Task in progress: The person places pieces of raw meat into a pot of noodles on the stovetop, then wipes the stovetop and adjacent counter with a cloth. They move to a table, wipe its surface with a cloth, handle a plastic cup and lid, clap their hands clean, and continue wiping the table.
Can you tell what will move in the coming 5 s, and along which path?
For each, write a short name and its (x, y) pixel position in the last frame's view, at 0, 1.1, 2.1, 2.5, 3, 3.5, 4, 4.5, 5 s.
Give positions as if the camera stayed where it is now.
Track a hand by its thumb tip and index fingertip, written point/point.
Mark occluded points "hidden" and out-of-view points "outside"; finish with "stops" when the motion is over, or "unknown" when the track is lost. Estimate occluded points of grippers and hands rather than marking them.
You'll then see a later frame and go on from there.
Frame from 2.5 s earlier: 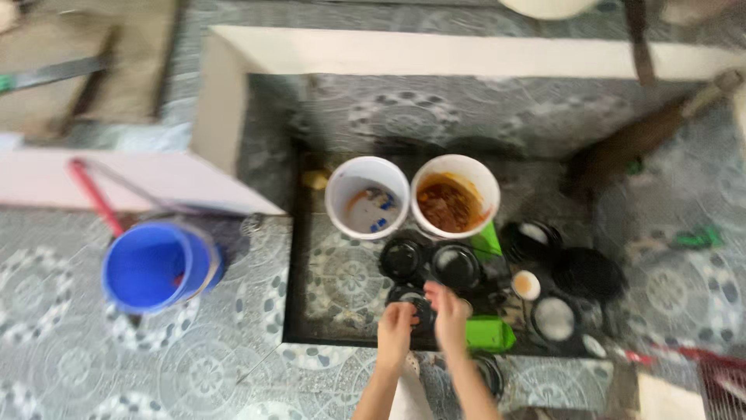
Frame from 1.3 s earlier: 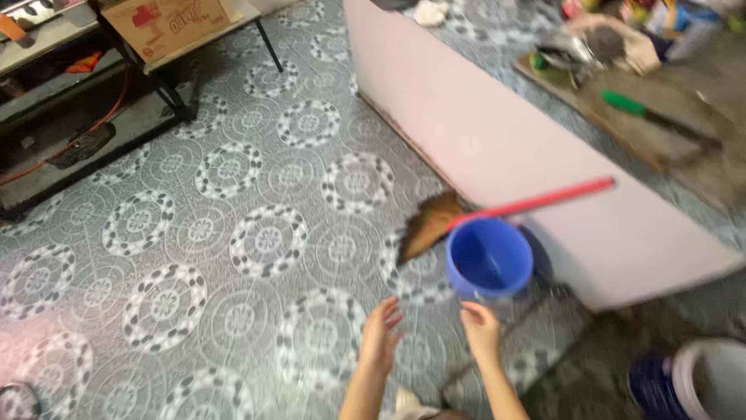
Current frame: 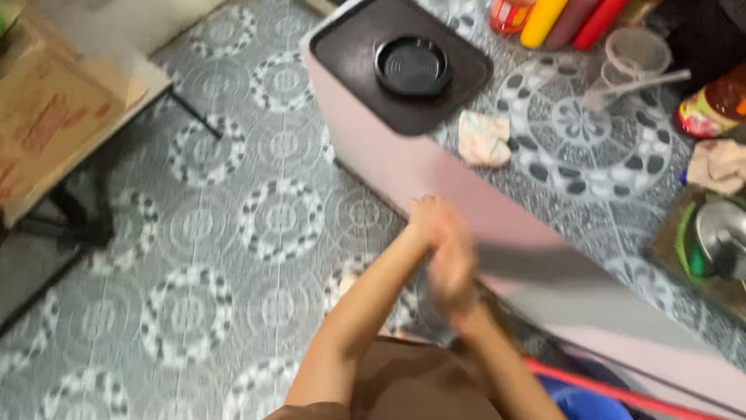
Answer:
white wiping cloth: (484, 139) (539, 114) (539, 134) (499, 179) (464, 180) (517, 235) (461, 188) (494, 84) (472, 93)
dark brown serving tray: (400, 61) (400, 61) (400, 61) (400, 61) (408, 82) (455, 125) (509, 136) (507, 142) (507, 142)
black plastic bowl: (411, 66) (411, 66) (411, 66) (411, 66) (419, 77) (471, 123) (527, 128) stops
left hand: (451, 228)/(449, 215) (470, 162)/(464, 141) (473, 159)/(456, 137) (401, 92)/(395, 84) (341, 70)/(330, 57) (377, 118)/(377, 112) (428, 151)/(423, 147) (384, 64)/(376, 50) (378, 82)/(370, 65)
right hand: (452, 239)/(450, 215) (512, 116)/(524, 98) (509, 139)/(520, 118) (481, 182)/(483, 167) (455, 167)/(467, 171) (524, 221)/(531, 233) (465, 180)/(472, 183) (494, 82)/(512, 80) (456, 88)/(476, 77)

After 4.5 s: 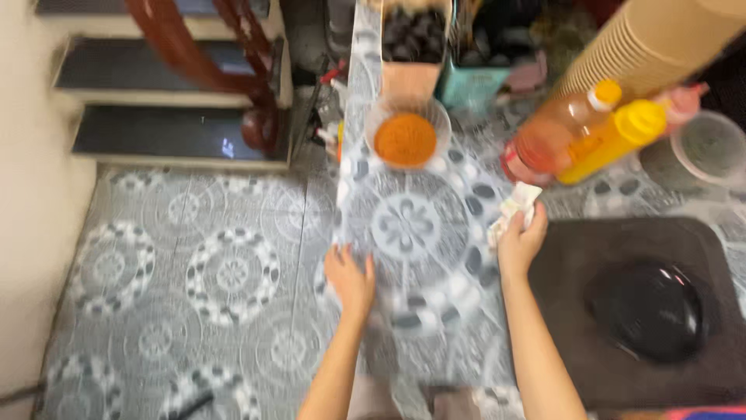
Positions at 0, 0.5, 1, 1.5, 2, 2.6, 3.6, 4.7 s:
white wiping cloth: (514, 211) (477, 215) (466, 219) (424, 284) (424, 284) (421, 278) (453, 285) (470, 294)
clear printed plastic cup: (492, 124) (492, 124) (492, 124) (492, 124) (511, 125) (493, 155) stops
left hand: (372, 257)/(350, 245) (373, 272)/(346, 256) (373, 272)/(347, 256) (373, 273)/(347, 258) (371, 270)/(343, 255) (375, 267)/(346, 252) (365, 268)/(339, 256) (349, 316)/(334, 300)
right hand: (516, 213)/(532, 198) (454, 216)/(467, 193) (441, 227)/(452, 202) (451, 228)/(454, 229) (489, 134)/(508, 155) (434, 250)/(451, 227) (443, 291)/(466, 261) (457, 299)/(486, 270)

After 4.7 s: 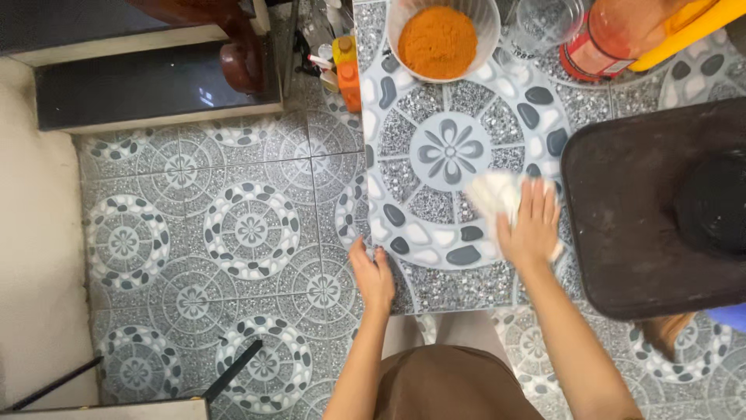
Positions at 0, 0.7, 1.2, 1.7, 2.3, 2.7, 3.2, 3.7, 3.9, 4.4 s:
white wiping cloth: (507, 207) (498, 278) (474, 221) (528, 214) (443, 283) (432, 208) (516, 175) (448, 290) (438, 255) (529, 279)
left hand: (379, 249)/(359, 236) (384, 240)/(357, 225) (387, 236)/(357, 219) (384, 238)/(357, 221) (387, 239)/(361, 222) (389, 245)/(363, 226) (394, 258)/(369, 240) (403, 260)/(378, 241) (403, 259)/(378, 240) (403, 253)/(377, 234)
right hand: (493, 213)/(525, 177) (486, 289)/(510, 260) (461, 218)/(471, 188) (518, 207)/(545, 186) (423, 284)/(434, 253) (414, 205)/(420, 173) (505, 164)/(531, 141) (441, 283)/(469, 263) (427, 246)/(447, 219) (517, 266)/(550, 252)

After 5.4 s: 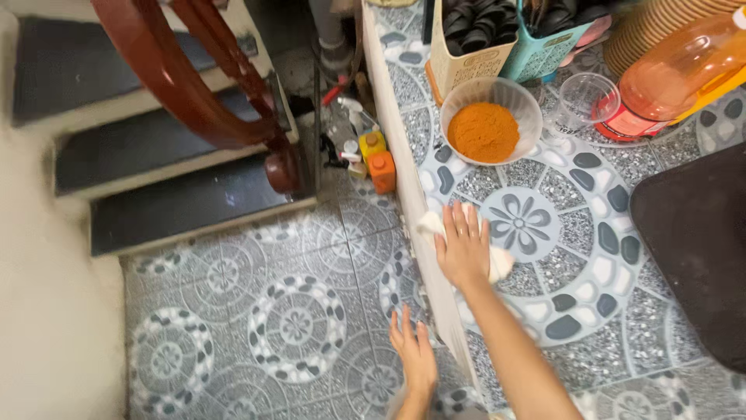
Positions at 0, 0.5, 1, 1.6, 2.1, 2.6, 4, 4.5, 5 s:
white wiping cloth: (463, 243) (483, 278) (512, 314) (512, 314) (512, 314) (512, 314) (518, 343) (619, 415) outside
dark brown serving tray: (699, 251) (699, 251) (699, 251) (699, 251) (699, 251) (699, 251) (695, 250) (682, 239) (682, 239)
black plastic bowl: outside outside outside outside outside outside (740, 235) (722, 225) (722, 225)
left hand: (421, 321)/(405, 302) (439, 336)/(435, 314) (573, 378)/(624, 407) outside outside outside (516, 374)/(510, 349) (589, 412)/(575, 386) (641, 377)/(635, 382)
right hand: (437, 236)/(447, 205) (456, 270)/(464, 237) outside outside outside outside (590, 342)/(631, 329) (603, 392)/(585, 374) (727, 407)/(693, 391)

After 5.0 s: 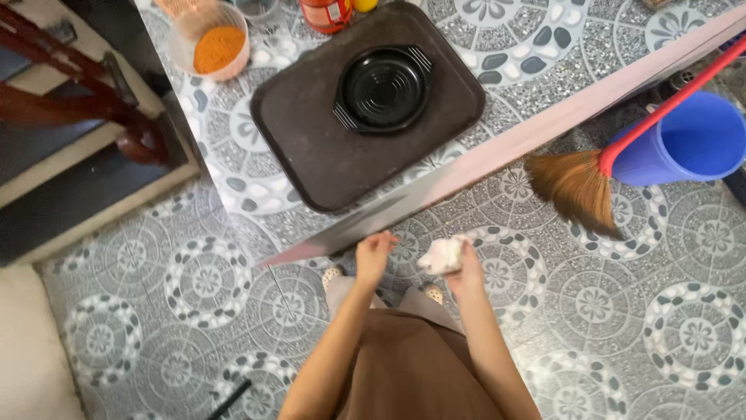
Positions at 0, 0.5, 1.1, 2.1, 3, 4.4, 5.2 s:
white wiping cloth: (443, 255) (536, 192) (605, 87) (570, 36) outside (511, 29) (529, 39)
left hand: (392, 226)/(398, 233) (427, 178)/(442, 189) (505, 119)/(502, 114) (468, 152)/(465, 156) (506, 137)/(498, 138) (451, 67)/(447, 70) outside
right hand: (467, 233)/(452, 230) (550, 182)/(548, 176) (596, 92)/(618, 84) (537, 84)/(528, 60) (500, 45)/(499, 16) (478, 44)/(478, 22) outside

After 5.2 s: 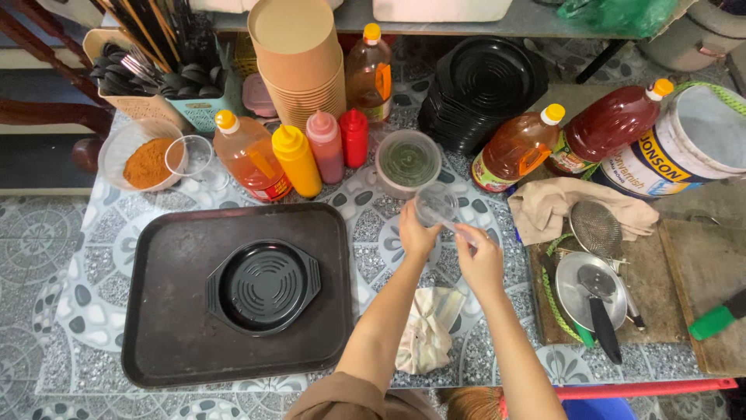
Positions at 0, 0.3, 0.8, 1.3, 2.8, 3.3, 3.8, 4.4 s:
clear plastic cup with lid: (435, 207) (455, 243) (489, 301) (548, 345) hidden hidden hidden outside
translucent wrapped straw: (452, 226) (480, 254) (548, 335) (692, 403) hidden hidden hidden outside
left hand: (447, 221)/(414, 188) (465, 257)/(433, 217) (483, 293)/(468, 249) (523, 306)/(502, 255) unknown
right hand: (459, 236)/(459, 226) (486, 260)/(483, 250) (539, 327)/(538, 319) (731, 416)/(704, 379) unknown

